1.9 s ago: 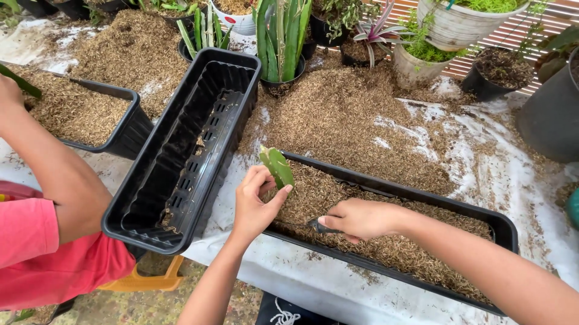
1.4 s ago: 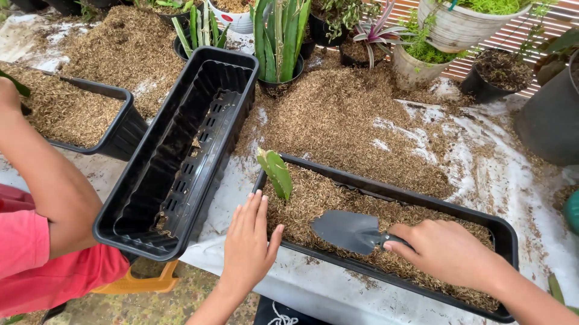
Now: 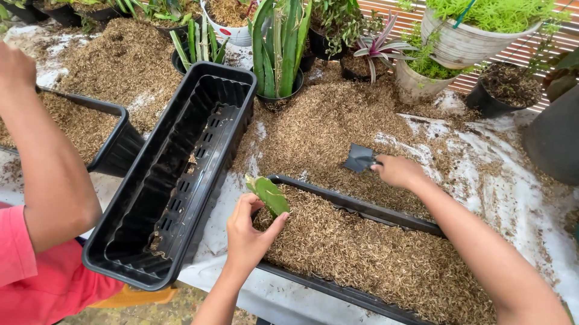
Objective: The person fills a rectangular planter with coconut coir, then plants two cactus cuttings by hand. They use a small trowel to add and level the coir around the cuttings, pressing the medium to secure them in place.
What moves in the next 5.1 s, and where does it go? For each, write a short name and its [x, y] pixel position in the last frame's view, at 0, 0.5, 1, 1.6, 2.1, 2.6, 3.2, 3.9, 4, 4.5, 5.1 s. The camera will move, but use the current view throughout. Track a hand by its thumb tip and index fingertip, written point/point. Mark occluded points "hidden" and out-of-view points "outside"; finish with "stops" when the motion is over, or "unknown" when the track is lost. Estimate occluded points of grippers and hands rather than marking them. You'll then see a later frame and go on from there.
small black trowel: [364, 160] [360, 162] [324, 180] [313, 194] [321, 194] [349, 192] [408, 138] [397, 152] [399, 160] [368, 241] [310, 272]
short green cactus cutting: [271, 195] [273, 199] [274, 201] [273, 202] [273, 202] [275, 204] [276, 206] [276, 204] [275, 204] [270, 204] [270, 204]
left hand: [285, 214]/[265, 202] [282, 215]/[263, 204] [282, 216]/[264, 207] [281, 216]/[263, 207] [281, 217]/[264, 208] [282, 218]/[264, 209] [282, 220]/[269, 209] [281, 220]/[268, 209] [283, 221]/[267, 209] [244, 227]/[249, 218] [268, 269]/[267, 232]
right hand: [375, 168]/[375, 168] [376, 170]/[372, 168] [346, 189]/[350, 182] [346, 193]/[337, 186] [354, 198]/[346, 191] [380, 206]/[386, 191] [419, 154]/[419, 152] [402, 159]/[401, 152] [409, 167]/[406, 161] [387, 252]/[381, 250] [334, 265]/[356, 293]

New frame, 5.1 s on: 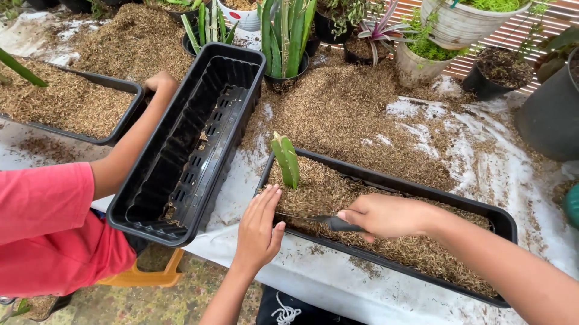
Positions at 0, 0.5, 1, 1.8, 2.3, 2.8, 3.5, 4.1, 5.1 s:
small black trowel: [322, 220] [350, 220] [344, 211] [330, 196] [343, 192] [381, 132] [364, 132] stops
left hand: [283, 221]/[281, 192] [298, 222]/[284, 189] [306, 228]/[287, 192] [296, 174]/[302, 167] [309, 185]/[294, 160] [307, 223]/[287, 190] [297, 222]/[285, 188] [306, 227]/[309, 208] [317, 243]/[307, 208]
right hand: [343, 216]/[364, 238] [385, 236]/[384, 251] [374, 232]/[375, 229] [353, 222]/[361, 217] [372, 216]/[369, 223] [404, 161]/[405, 162] [327, 238]/[305, 228] [325, 201]/[314, 179] [316, 206]/[309, 176]

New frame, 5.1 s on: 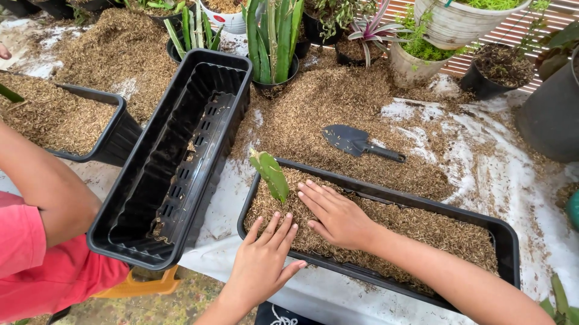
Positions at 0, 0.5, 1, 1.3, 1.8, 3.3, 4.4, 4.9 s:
left hand: [307, 263]/[296, 225] [272, 227]/[276, 224] [278, 223]/[275, 186] [281, 238]/[270, 191] [300, 255]/[277, 214] [283, 218]/[271, 194] [283, 213]/[275, 220] [318, 242]/[308, 225]
right hand: [306, 223]/[298, 192] [297, 217]/[293, 187] [285, 220]/[286, 183] [291, 223]/[289, 186] [328, 249]/[309, 225] [290, 217]/[287, 186] [340, 240]/[330, 229] [324, 238]/[311, 217]

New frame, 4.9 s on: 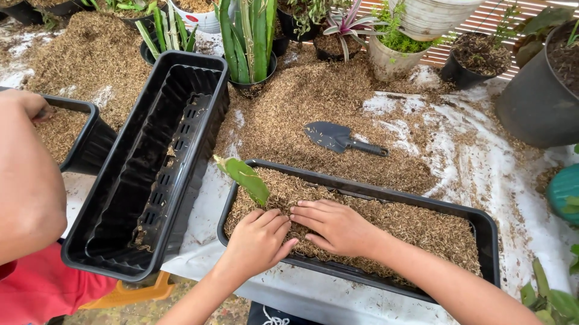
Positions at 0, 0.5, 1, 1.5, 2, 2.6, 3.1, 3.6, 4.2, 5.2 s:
left hand: [299, 241]/[288, 224] [308, 247]/[290, 229] [304, 249]/[297, 223] [307, 246]/[293, 226] [311, 245]/[295, 226] [311, 240]/[292, 225] [310, 238]/[289, 228] [309, 236]/[289, 227] [307, 234]/[290, 225] [202, 252]/[223, 250]
right hand: [304, 237]/[291, 216] [311, 226]/[304, 211] [308, 233]/[313, 224] [310, 231]/[315, 223] [314, 230]/[314, 219] [310, 232]/[313, 226] [309, 234]/[312, 224] [317, 234]/[315, 228] [314, 233]/[318, 226] [307, 235]/[318, 228]

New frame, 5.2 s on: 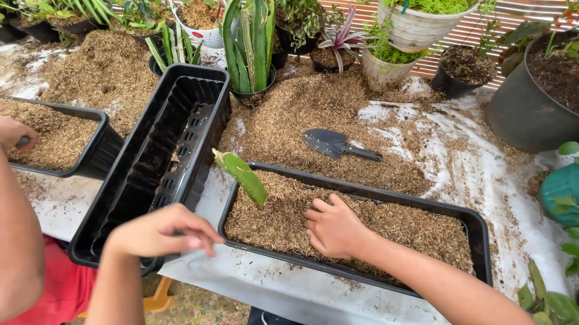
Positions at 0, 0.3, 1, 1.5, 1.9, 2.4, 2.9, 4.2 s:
long cactus cutting with stringy roots: [229, 47] [229, 47] [227, 37] [231, 33] [233, 19] [270, 86] [293, 162] [303, 181]
left hand: [204, 243]/[223, 244] [173, 70]/[185, 76] [233, 47]/[222, 32] [235, 44]/[221, 34] [237, 33]/[227, 22] [267, 94]/[279, 65] [289, 168]/[302, 152] [280, 225]/[272, 213]
right hand: [304, 234]/[315, 229] [304, 231]/[312, 229] [300, 231]/[309, 226] [301, 231]/[310, 227] [302, 231]/[310, 226] [305, 231]/[312, 229] [300, 194]/[304, 158] [297, 198]/[287, 195]

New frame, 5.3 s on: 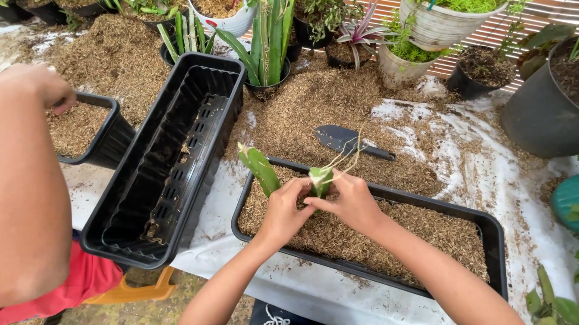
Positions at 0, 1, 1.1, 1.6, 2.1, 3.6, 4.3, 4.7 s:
small black trowel: [347, 142] [347, 142] [347, 142] [347, 142] [348, 143] [362, 148] [332, 179] [342, 168]
long cactus cutting with stringy roots: [320, 181] [317, 197] [313, 200] stops
left hand: [316, 203]/[313, 183] [311, 211]/[312, 189] [313, 210]/[311, 188] [316, 211]/[311, 193] [312, 214]/[312, 192] [314, 211]/[314, 192] [316, 211]/[310, 193] [320, 212]/[312, 193]
right hand: [310, 199]/[317, 180] [337, 239]/[327, 197] [343, 224]/[321, 196] [334, 241]/[331, 201] [373, 161]/[376, 152] [370, 148]/[381, 167] [356, 193]/[374, 183] [368, 178]/[376, 178]

